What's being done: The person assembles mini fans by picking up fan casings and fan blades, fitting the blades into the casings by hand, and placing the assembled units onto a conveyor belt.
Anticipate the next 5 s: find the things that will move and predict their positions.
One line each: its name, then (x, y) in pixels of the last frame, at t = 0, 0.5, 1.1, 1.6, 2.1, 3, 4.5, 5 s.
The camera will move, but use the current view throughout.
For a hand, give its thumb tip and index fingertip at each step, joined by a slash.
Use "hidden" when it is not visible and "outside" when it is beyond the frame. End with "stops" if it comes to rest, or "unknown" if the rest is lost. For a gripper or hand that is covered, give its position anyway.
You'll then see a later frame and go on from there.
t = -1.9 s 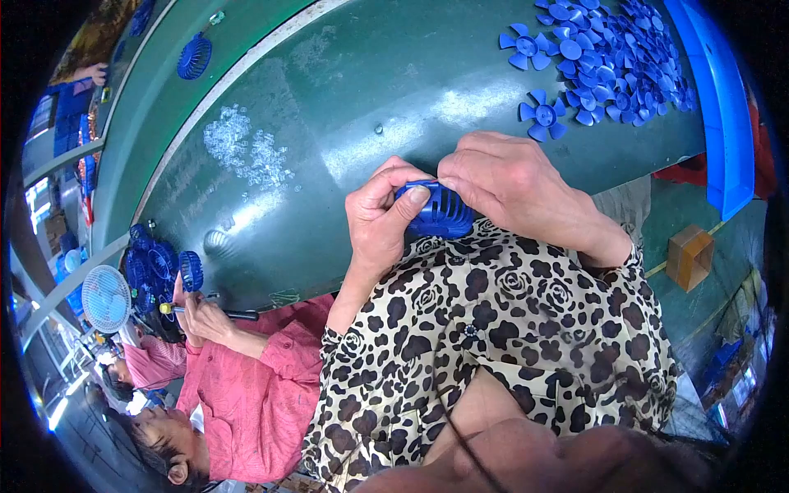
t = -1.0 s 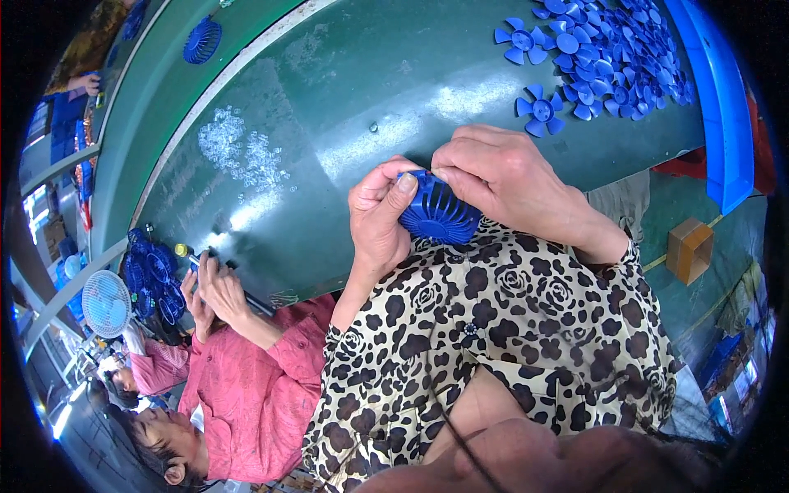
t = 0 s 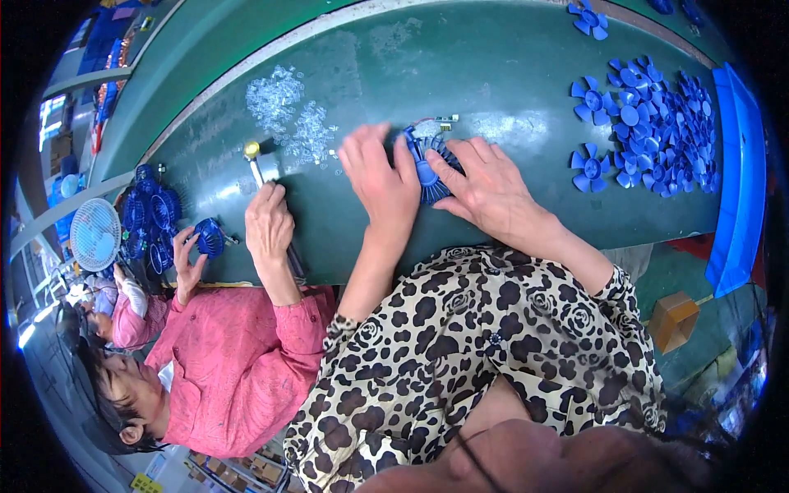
blue fan casing with wired circuit board: (432, 168) (426, 168) (424, 170) (426, 169) (421, 169) (425, 167) (472, 215) (472, 215)
blue fan casing with wired circuit board: outside outside outside hidden hidden hidden (451, 36) (440, 118)
blue fan blade: (590, 166) (590, 166) (532, 152) (525, 147) (521, 145) (520, 145) (532, 120) (532, 125)
left hand: (398, 140)/(390, 129) (425, 206)/(430, 178) (426, 206)/(429, 181) (424, 209)/(432, 180) (426, 206)/(427, 182) (432, 205)/(431, 180) (404, 20)/(447, 21) (427, 108)/(424, 95)
right hand: (448, 206)/(437, 156) (459, 197)/(451, 155) (525, 172)/(523, 154) (525, 164)/(521, 146) (526, 158)/(526, 139) (527, 156)/(529, 135) (523, 136)/(534, 109) (531, 137)/(540, 114)

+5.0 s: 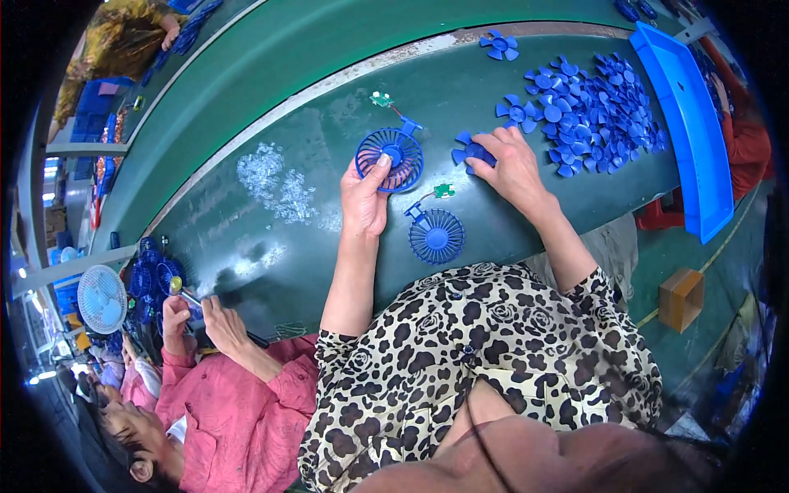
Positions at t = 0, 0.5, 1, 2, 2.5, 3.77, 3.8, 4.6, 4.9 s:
blue fan casing with wired circuit board: (436, 235) (436, 235) (436, 235) (436, 235) (436, 235) (417, 207) (414, 205) (432, 244) (439, 248)
blue fan casing with wired circuit board: (390, 159) (381, 160) (387, 165) (388, 171) (415, 166) outside stops
blue fan blade: (472, 152) (454, 155) (453, 152) (382, 163) (414, 162) hidden hidden hidden hidden
left hand: (384, 158)/(381, 148) (375, 158)/(376, 150) (380, 162)/(383, 152) (384, 166)/(381, 157) (407, 161)/(399, 153) (448, 241)/(456, 228) (447, 239)/(454, 226) (446, 274)/(426, 212) (450, 282)/(434, 218)
right hand: (477, 163)/(480, 142) (481, 152)/(478, 147) (461, 166)/(457, 139) (405, 176)/(404, 157) (420, 171)/(430, 157) (328, 164)/(332, 159) (329, 161)/(333, 154) (462, 186)/(456, 187) (461, 200)/(455, 204)

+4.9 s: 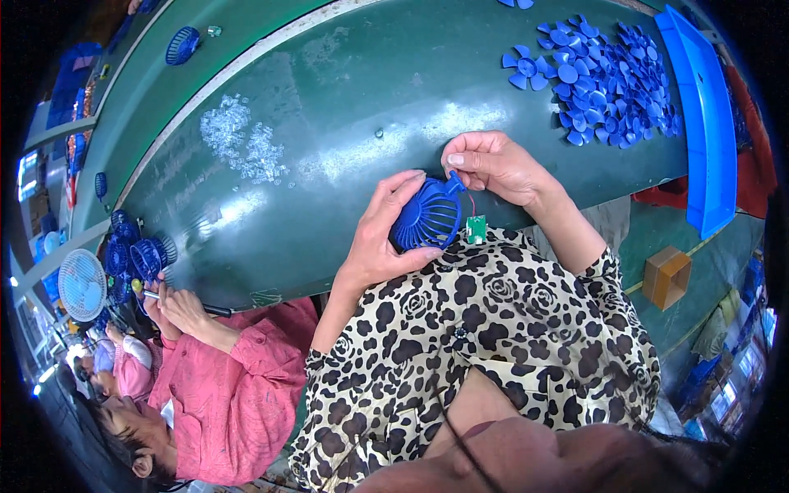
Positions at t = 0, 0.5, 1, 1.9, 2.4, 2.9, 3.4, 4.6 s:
blue fan casing with wired circuit board: (427, 216) (424, 217) (429, 206) (423, 203) (422, 205) (370, 153) (375, 159) (395, 153)
left hand: (437, 252)/(422, 179) (437, 254)/(422, 183) (441, 246)/(427, 172) (423, 219)/(418, 167) (393, 197)/(425, 173) (323, 149)/(370, 123) (325, 156)/(366, 123) (351, 144)/(397, 121)
right hand: (455, 159)/(447, 162) (452, 167)/(447, 173) (462, 155)/(455, 163) (458, 169)/(447, 166) (483, 199)/(459, 168) unknown

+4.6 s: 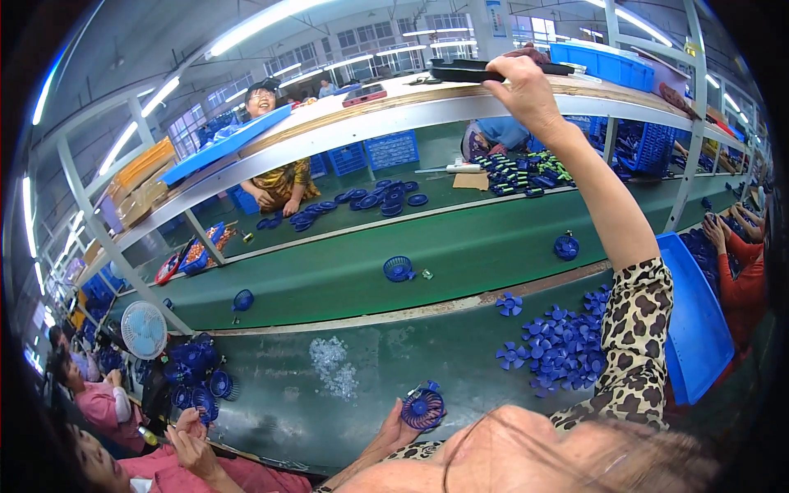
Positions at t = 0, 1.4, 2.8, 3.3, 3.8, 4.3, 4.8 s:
blue fan casing with wired circuit board: (423, 408) (460, 390) (470, 407) (468, 407) (434, 366) (423, 367) (423, 371)
blue fan blade: (508, 304) (508, 304) (508, 304) (508, 304) (508, 304) (506, 302) (467, 367)
left hand: (398, 397)/(429, 392) (442, 379)/(467, 371) (452, 408)/(458, 396) (453, 403)/(456, 389) (431, 373)/(437, 364) (428, 378)/(429, 368) (432, 379)/(433, 370)
right hand: (489, 81)/(493, 69) (506, 273)/(505, 266) (452, 400)/(449, 383) (473, 376)/(475, 371) (483, 372)/(485, 368) (504, 310)/(509, 304) (479, 366)/(477, 356)

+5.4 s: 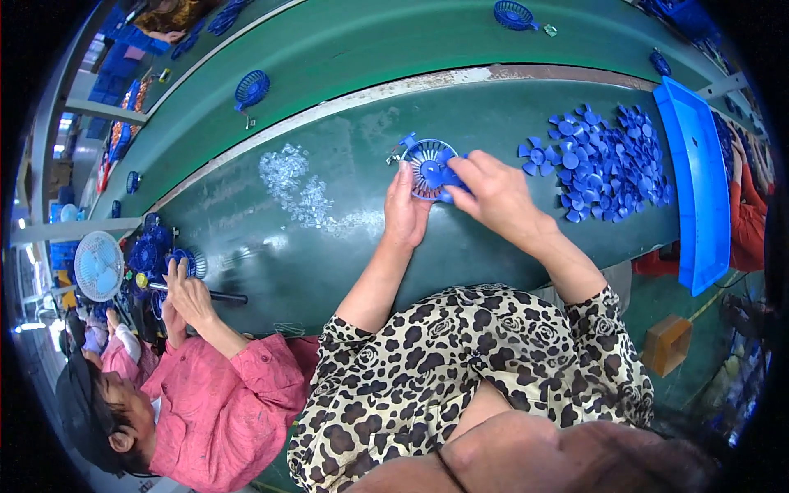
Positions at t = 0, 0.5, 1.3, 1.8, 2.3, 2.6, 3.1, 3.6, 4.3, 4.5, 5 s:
blue fan casing with wired circuit board: (430, 170) (426, 182) (514, 30) stops
blue fan casing with wired circuit board: (513, 15) (513, 15) (552, 15) (554, 29) (535, 230) (506, 214) (440, 174) (441, 180) (475, 230) (495, 250) (474, 206)
blue fan casing with wired circuit board: (251, 89) (251, 89) (251, 89) (314, 62) (368, 111) stops
blue fan blade: (441, 174) (426, 178) hidden hidden hidden hidden hidden hidden hidden hidden hidden
blue fan blade: (538, 155) (538, 155) (538, 155) (538, 155) (538, 155) (538, 162) (510, 170) (507, 175) (433, 185) (446, 190) (463, 171)
left hand: (400, 163)/(424, 156) (421, 179)/(416, 166) (324, 88)/(303, 74) (322, 86)/(323, 81) (443, 203)/(447, 197) (431, 188)/(443, 184) (431, 185)/(433, 173) (416, 183)/(431, 176) (425, 185)/(422, 177) (436, 187)/(432, 177) (444, 187)/(437, 174)
right hand: (456, 189)/(457, 166) (447, 189)/(451, 152) (521, 32)/(526, 19) (544, 52)/(544, 53) (485, 238)/(475, 223) (529, 186)/(532, 165) (523, 162)/(521, 148) (511, 187)/(515, 167) (434, 202)/(434, 181) (452, 195)/(465, 165) (470, 170)/(480, 166)

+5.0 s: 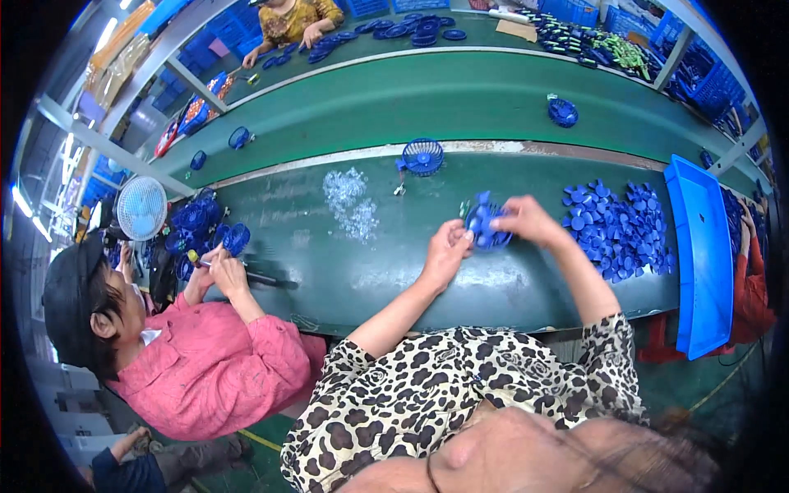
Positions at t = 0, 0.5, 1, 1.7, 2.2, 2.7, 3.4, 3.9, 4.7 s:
blue fan casing with wired circuit board: (488, 226) (549, 116) stops
blue fan casing with wired circuit board: (422, 157) (421, 158) (466, 233) (468, 234) (456, 215) (445, 221) (479, 113) stops
blue fan casing with wired circuit board: (239, 138) (239, 138) (239, 138) (239, 138) (239, 138) (239, 138) (239, 138) (239, 138) (362, 101)
blue fan blade: hidden hidden hidden (580, 205) (465, 223) (454, 227) hidden hidden hidden
blue fan blade: hidden hidden hidden hidden (532, 253) (532, 253) (532, 253) (486, 244) (492, 245)
left hand: (470, 234)/(467, 225) (441, 173)/(441, 168) (421, 236)/(424, 225) (455, 228)/(457, 229) (438, 214)/(456, 218) (457, 229)/(454, 218) (452, 226)/(453, 217) (430, 136)/(424, 127) (405, 117)/(407, 115)
right hand: (494, 224)/(503, 224) (498, 203)/(495, 199) (495, 229)/(493, 224) (581, 208)/(579, 202) (477, 237)/(478, 213) (474, 237)/(478, 207) (523, 222)/(527, 201) (484, 258)/(493, 234) (492, 258)/(502, 237)

